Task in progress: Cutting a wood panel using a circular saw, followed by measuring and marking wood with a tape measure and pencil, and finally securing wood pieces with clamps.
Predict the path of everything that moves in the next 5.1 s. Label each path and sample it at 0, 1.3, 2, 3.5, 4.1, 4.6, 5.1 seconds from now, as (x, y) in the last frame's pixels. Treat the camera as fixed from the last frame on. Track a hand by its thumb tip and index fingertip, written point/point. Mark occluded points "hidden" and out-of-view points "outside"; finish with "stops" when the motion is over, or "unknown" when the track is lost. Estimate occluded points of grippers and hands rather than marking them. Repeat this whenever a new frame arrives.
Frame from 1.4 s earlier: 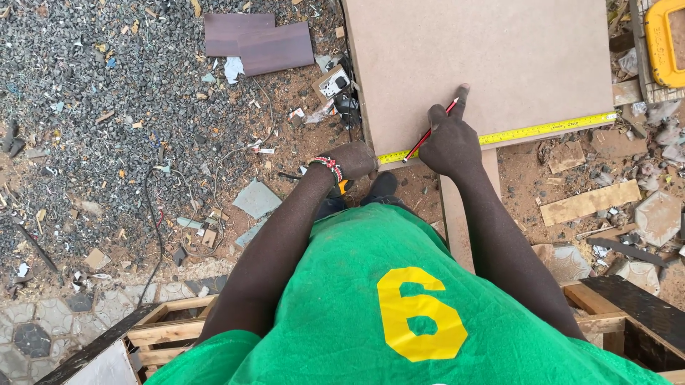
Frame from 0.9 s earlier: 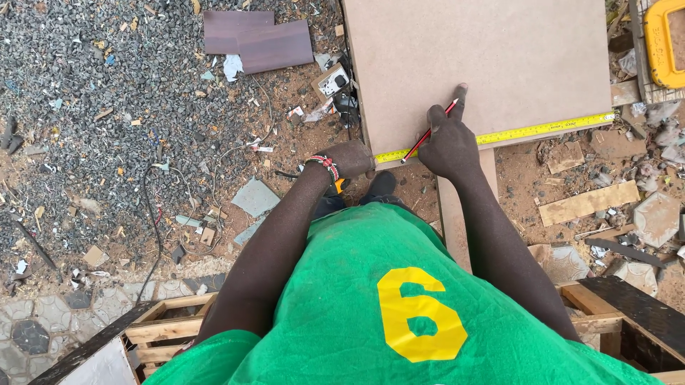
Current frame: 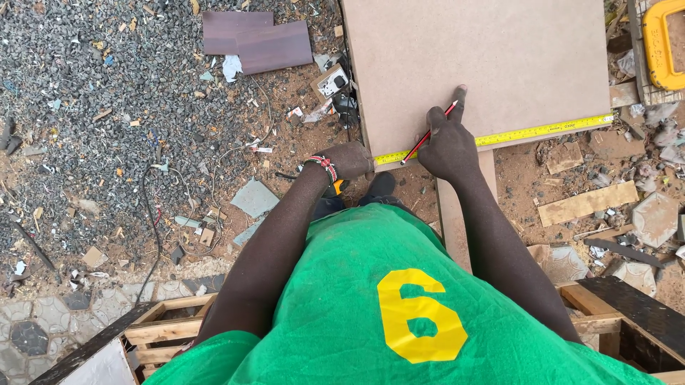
yellow and black tape measure: (336, 186) (335, 192) (336, 193) (337, 192) (330, 192) (326, 195) (324, 198)
red and black pencil: (429, 132) (443, 164) (434, 166) (465, 156) (449, 161) stops
left hand: (359, 179)/(362, 176) (370, 172)/(367, 168) (376, 174)/(366, 173) (375, 167)/(369, 182) (376, 166)/(368, 179) (354, 193)/(347, 181) (350, 192)/(351, 182)
right hand: (422, 144)/(429, 132) (407, 160)/(415, 159) (403, 166)/(406, 164) (432, 138)/(429, 137) (426, 155)/(428, 152) (422, 153)/(424, 150) (435, 151)/(424, 151)

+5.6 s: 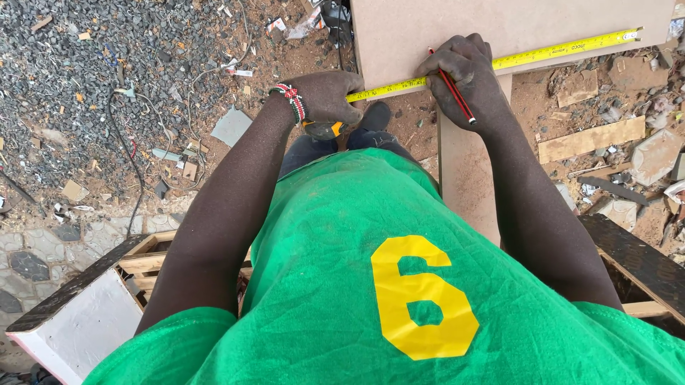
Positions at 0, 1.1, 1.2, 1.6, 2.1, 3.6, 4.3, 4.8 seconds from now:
red and black pencil: (452, 87) (444, 90) (442, 89) (438, 87) (462, 76) (451, 89) (478, 82) (484, 78)
left hand: (354, 117)/(353, 111) (360, 112)/(360, 103) (357, 111)/(357, 104) (357, 108)/(356, 105) (363, 95)/(354, 108) stops
right hand: (430, 76)/(422, 75) (420, 78)/(414, 77) (419, 77)/(413, 76) (417, 74)/(409, 75) (433, 67)/(428, 63) (425, 79)/(428, 73) (450, 70)/(456, 67) (460, 70)/(466, 68)

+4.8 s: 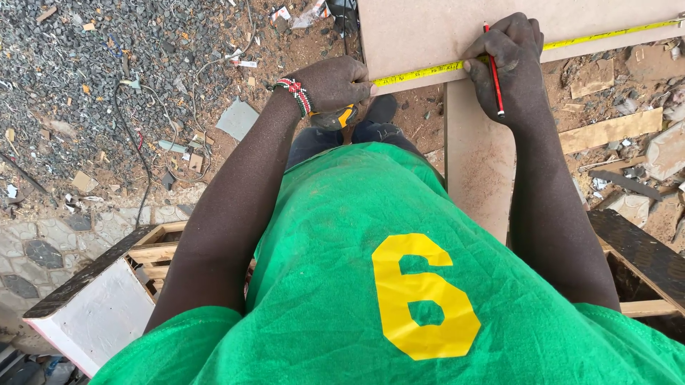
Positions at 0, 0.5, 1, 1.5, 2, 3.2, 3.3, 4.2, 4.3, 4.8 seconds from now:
red and black pencil: (493, 70) (495, 70) (490, 70) (474, 91) (467, 91) (464, 96) stops
left hand: (370, 89)/(351, 95) (368, 90)/(359, 105) stops
right hand: (468, 61)/(475, 59) (469, 61)/(477, 56) (455, 55)/(456, 41) (429, 78)/(432, 75) (429, 84)/(434, 80) stops

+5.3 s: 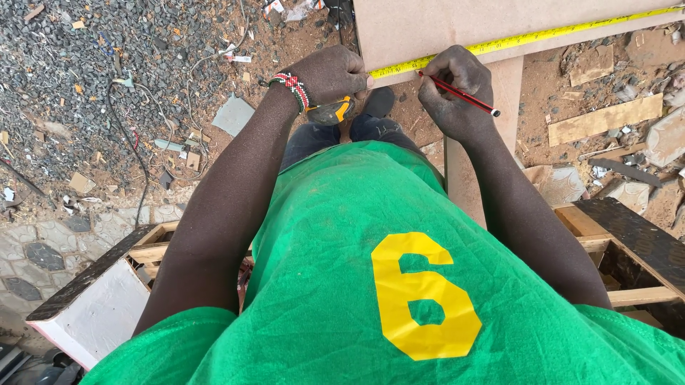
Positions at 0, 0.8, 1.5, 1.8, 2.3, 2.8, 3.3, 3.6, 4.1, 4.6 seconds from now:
red and black pencil: (459, 93) (461, 92) (463, 90) (480, 76) (459, 61) (483, 50) (477, 56) (486, 82) (467, 78) (466, 79)
left hand: (364, 84)/(356, 99) (364, 83)/(356, 101) (365, 83)/(356, 102) (364, 86)/(358, 102) (364, 85)/(356, 100) (380, 81)/(344, 87) (368, 83)/(360, 99) (367, 81)/(358, 95) (368, 83)/(357, 96) (367, 82)/(361, 100)
right hand: (425, 77)/(430, 77) (426, 77)/(431, 78) (427, 79)/(430, 78) (434, 69)/(441, 71) (439, 63)/(438, 52) (457, 54)/(461, 48) (450, 56)/(455, 51) (449, 55)/(433, 45) (430, 77)/(427, 74) (427, 78)/(425, 76)

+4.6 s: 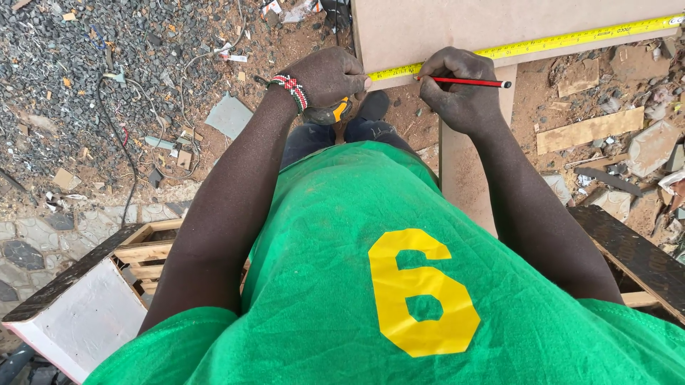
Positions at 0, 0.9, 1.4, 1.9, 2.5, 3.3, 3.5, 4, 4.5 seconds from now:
yellow and black tape measure: (330, 110) (331, 111) (331, 109) (328, 103) outside outside outside outside outside
red and black pencil: (463, 81) (466, 76) (466, 75) (485, 74) (476, 41) outside outside outside outside
left hand: (365, 81)/(358, 100) (364, 82)/(356, 100) (364, 81)/(356, 100) (367, 77)/(360, 96) outside outside outside outside outside
right hand: (425, 79)/(424, 77) (424, 71)/(425, 74) (425, 74)/(425, 76) (436, 73)/(440, 73) (439, 10)/(444, 11) outside outside outside outside

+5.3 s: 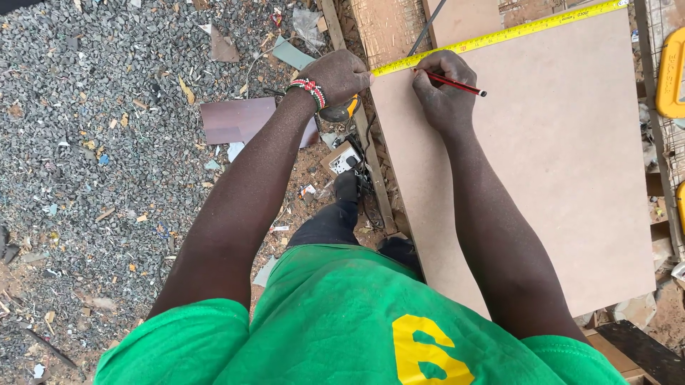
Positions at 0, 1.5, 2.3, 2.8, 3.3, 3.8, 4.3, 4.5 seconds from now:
yellow and black tape measure: (341, 109) (340, 111) (385, 12) (380, 19) (380, 19) hidden hidden hidden
red and black pencil: (449, 82) (498, 133) outside (531, 381) outside outside outside outside
large square wood panel: (518, 171) (518, 171) (518, 171) (518, 171) (518, 171) (538, 174) (519, 169) (516, 168)
long narrow wood plank: (535, 358) (535, 358) (535, 358) (535, 358) (524, 350) outside outside outside
left hand: (371, 76)/(348, 89) (386, 104)/(372, 96) outside (350, 36)/(347, 38) (451, 296)/(440, 290) (494, 322)/(472, 294) (473, 299)/(461, 292) (465, 292)/(454, 276)
right hand: (419, 72)/(419, 70) (462, 115)/(465, 118) (524, 364)/(529, 365) (509, 355)/(549, 362) (574, 369)/(560, 383) outside outside (563, 376)/(547, 358)

